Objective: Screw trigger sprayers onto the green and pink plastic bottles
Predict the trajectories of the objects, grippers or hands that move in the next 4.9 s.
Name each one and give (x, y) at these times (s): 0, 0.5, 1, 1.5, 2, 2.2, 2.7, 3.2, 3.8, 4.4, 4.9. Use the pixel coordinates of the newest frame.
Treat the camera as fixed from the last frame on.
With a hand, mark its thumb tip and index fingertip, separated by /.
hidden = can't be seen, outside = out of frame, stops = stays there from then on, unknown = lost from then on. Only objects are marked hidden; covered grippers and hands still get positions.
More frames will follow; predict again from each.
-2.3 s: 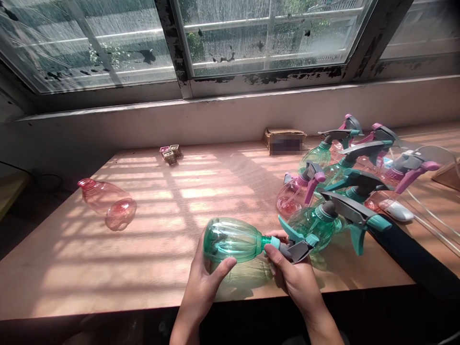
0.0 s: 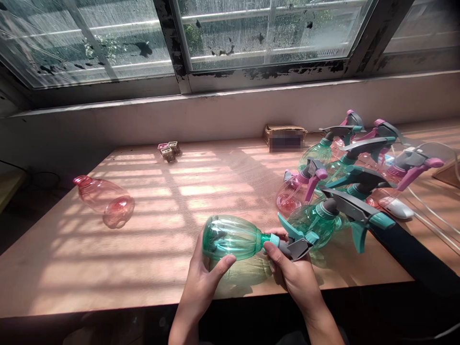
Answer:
left hand: (233, 247)/(217, 218) (233, 246)/(217, 218) (233, 247)/(217, 218) (232, 246)/(216, 217) (234, 246)/(217, 217) (233, 247)/(216, 218) (234, 246)/(216, 219) (234, 246)/(216, 220) (233, 246)/(216, 219) (234, 252)/(210, 216) (231, 256)/(205, 218)

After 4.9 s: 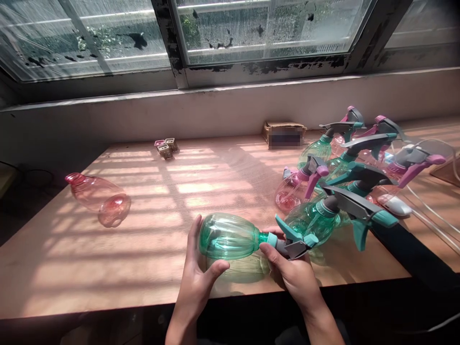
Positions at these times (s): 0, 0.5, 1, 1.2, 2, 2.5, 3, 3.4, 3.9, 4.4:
left hand: (229, 255)/(202, 217) (233, 250)/(209, 215) (235, 252)/(209, 214) (233, 253)/(210, 215) (230, 247)/(215, 217) (228, 247)/(215, 217) (229, 247)/(213, 216) (230, 252)/(213, 216) (230, 246)/(218, 218) (230, 245)/(217, 217)

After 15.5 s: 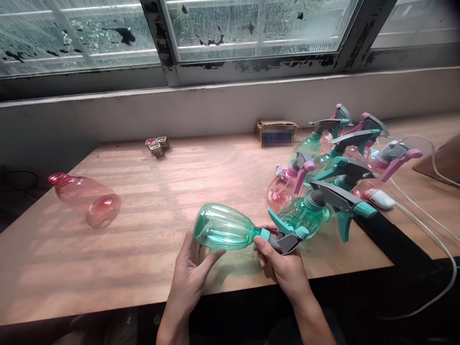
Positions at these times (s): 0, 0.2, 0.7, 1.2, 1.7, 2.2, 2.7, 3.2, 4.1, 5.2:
left hand: (223, 245)/(209, 219) (220, 246)/(194, 215) (223, 246)/(208, 218) (219, 243)/(201, 216) (224, 247)/(206, 220) (217, 244)/(203, 218) (221, 248)/(203, 216) (218, 244)/(207, 221) (223, 246)/(207, 216) (222, 246)/(211, 218)
right hand: (255, 237)/(257, 230) (255, 238)/(256, 230) (256, 237)/(257, 230) (248, 243)/(248, 232) (252, 238)/(253, 226) (250, 241)/(250, 231) (254, 239)/(257, 230) (252, 240)/(254, 232) (255, 237)/(257, 231) (255, 236)/(256, 230)

